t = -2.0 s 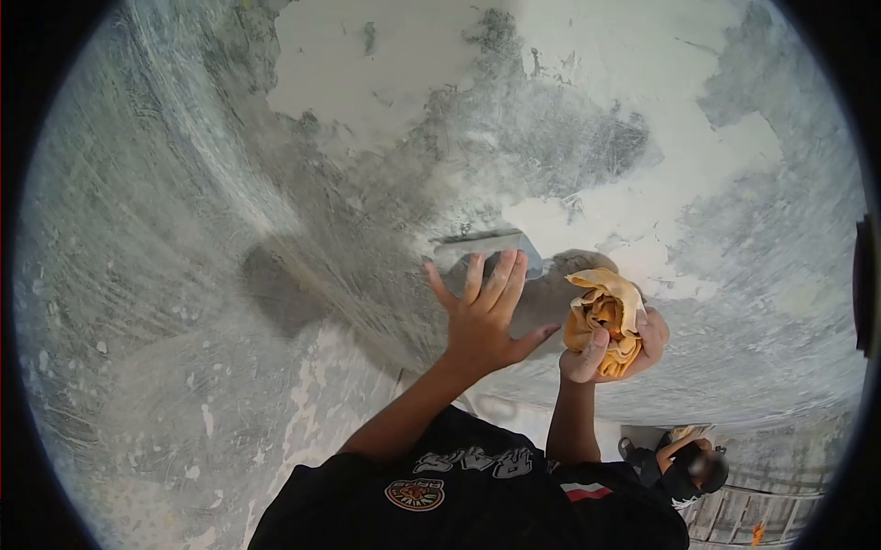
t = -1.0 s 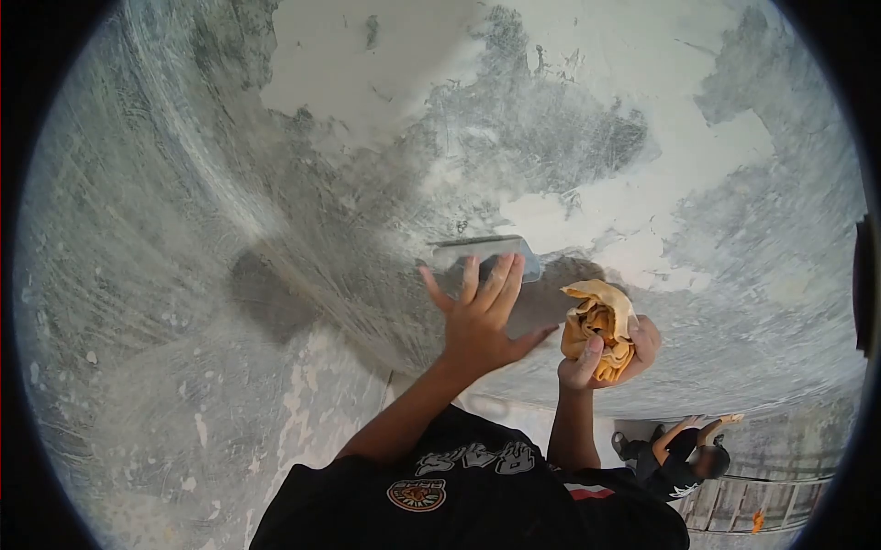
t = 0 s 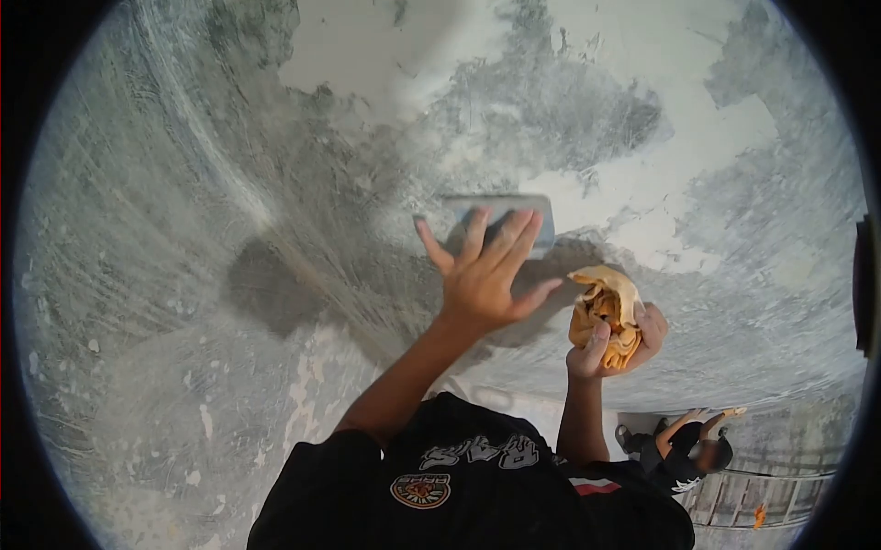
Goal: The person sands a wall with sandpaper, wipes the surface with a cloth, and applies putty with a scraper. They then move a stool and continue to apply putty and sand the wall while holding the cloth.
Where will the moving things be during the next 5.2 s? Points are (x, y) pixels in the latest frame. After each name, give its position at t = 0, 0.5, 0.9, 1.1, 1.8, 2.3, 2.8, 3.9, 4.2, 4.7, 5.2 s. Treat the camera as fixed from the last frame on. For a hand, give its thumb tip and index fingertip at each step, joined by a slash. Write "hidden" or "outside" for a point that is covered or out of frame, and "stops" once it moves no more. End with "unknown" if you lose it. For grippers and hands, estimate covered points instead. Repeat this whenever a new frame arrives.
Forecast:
grey sandpaper sheet: (500, 221) (504, 258) (495, 228) (496, 241) (498, 251) (499, 219) (502, 221) (491, 220) (496, 225) (498, 233) (494, 248)
crumpled yellow cloth: (606, 318) (620, 314) (617, 312) (621, 310) (642, 310) (644, 302) (641, 286) (638, 287) (633, 289) (628, 308) (614, 296)
left hand: (556, 288)/(525, 222) (558, 307)/(526, 250) (553, 291)/(517, 227) (556, 295)/(520, 234) (558, 297)/(522, 236) (563, 295)/(521, 223) (565, 302)/(521, 228) (562, 301)/(513, 226) (560, 304)/(517, 235) (559, 301)/(519, 232) (514, 274)/(513, 249)
right hand: (602, 325)/(639, 314) (617, 320)/(656, 312) (616, 320)/(652, 311) (619, 316)/(655, 308) (638, 315)/(676, 311) (646, 309)/(678, 303) (645, 294)/(678, 287) (633, 297)/(642, 263) (625, 303)/(642, 273) (623, 317)/(639, 291) (606, 299)/(643, 293)

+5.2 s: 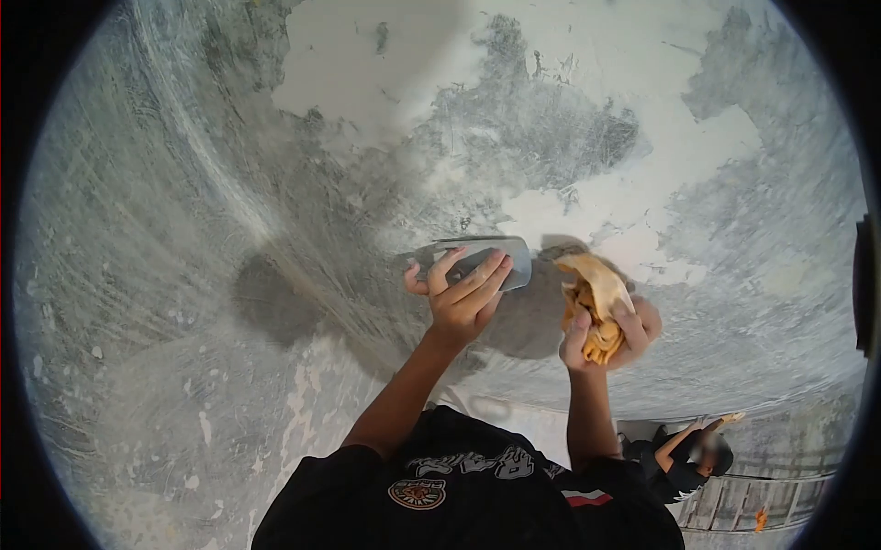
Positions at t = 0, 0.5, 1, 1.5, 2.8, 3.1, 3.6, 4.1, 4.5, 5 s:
grey sandpaper sheet: (482, 263) (404, 302) (388, 313) (421, 305) (496, 338) (529, 337) (546, 343) (534, 359) (529, 357) (498, 361)
crumpled yellow cloth: (596, 309) (526, 237) (558, 203) (414, 339) (511, 373) (533, 371) (544, 377) (544, 390) (543, 386) (521, 380)
left hand: (502, 288)/(500, 264) (410, 321)/(410, 311) (367, 321)/(378, 307) (401, 328)/(418, 321) (476, 335)/(470, 315) (512, 296)/(493, 230) (518, 319)/(509, 248) (506, 300)/(504, 232) (507, 351)/(522, 322) (481, 362)/(485, 356)
right hand: (589, 312)/(625, 306) (493, 253)/(498, 248) (521, 216)/(525, 215) (412, 345)/(413, 339) (505, 350)/(497, 335) (538, 346)/(532, 329) (554, 353)/(550, 340) (544, 365)/(539, 350) (534, 368)/(532, 356) (508, 367)/(499, 357)

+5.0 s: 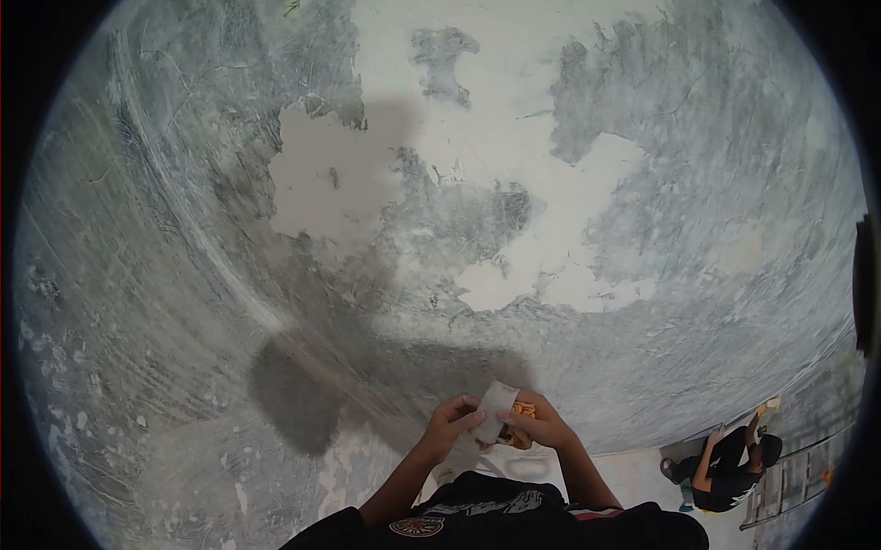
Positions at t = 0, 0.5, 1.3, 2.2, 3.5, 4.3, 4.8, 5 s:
grey sandpaper sheet: (494, 411) (486, 409) (470, 326) (476, 325) (474, 329) (476, 330) (469, 333) (452, 291)
crumpled yellow cloth: (518, 423) (508, 428) (540, 399) (559, 388) (563, 362) (570, 369) (583, 353) (598, 341)
left hand: (480, 414)/(483, 409) (485, 419)/(487, 407) (508, 357)/(473, 314) (517, 352)/(481, 313) (533, 360)/(481, 311) (528, 360)/(479, 320) (524, 363)/(471, 320) (517, 338)/(458, 288)
right hand: (503, 414)/(495, 408) (496, 420)/(491, 413) (537, 393)/(542, 377) (563, 377)/(569, 367) (570, 357)/(582, 343) (581, 361)/(595, 348) (591, 351)/(612, 326) (603, 342)/(631, 306)

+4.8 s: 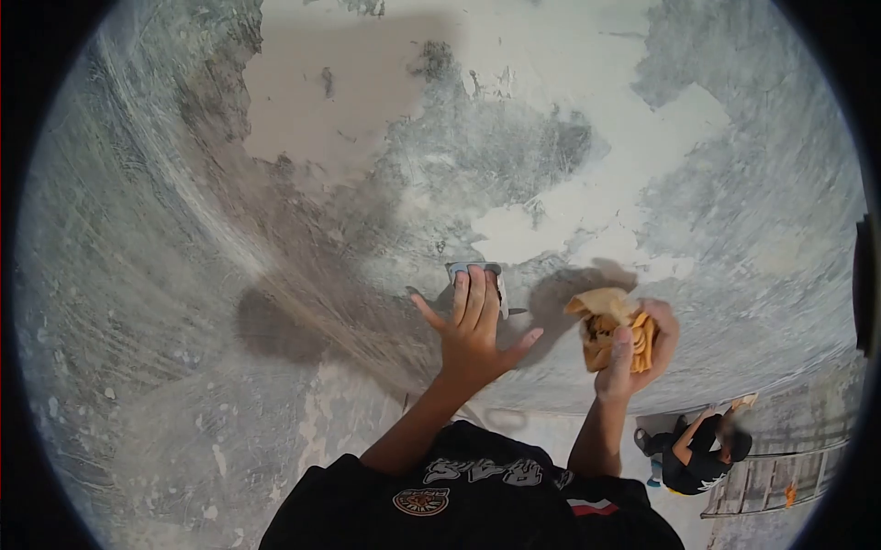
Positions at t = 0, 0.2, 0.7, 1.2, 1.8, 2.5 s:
grey sandpaper sheet: (476, 286) (463, 236) (458, 235) (475, 277) (469, 249) (470, 247)
crumpled yellow cloth: (613, 330) (640, 324) (591, 324) (582, 325) (586, 330) (584, 342)
left hand: (534, 327)/(480, 272) (533, 299)/(471, 233) (530, 289)/(469, 229) (536, 314)/(478, 260) (541, 309)/(479, 251) (529, 290)/(476, 241)
right hand: (623, 330)/(647, 305) (648, 327)/(681, 290) (596, 320)/(629, 297) (591, 324)/(630, 303) (601, 332)/(632, 309) (594, 342)/(624, 322)

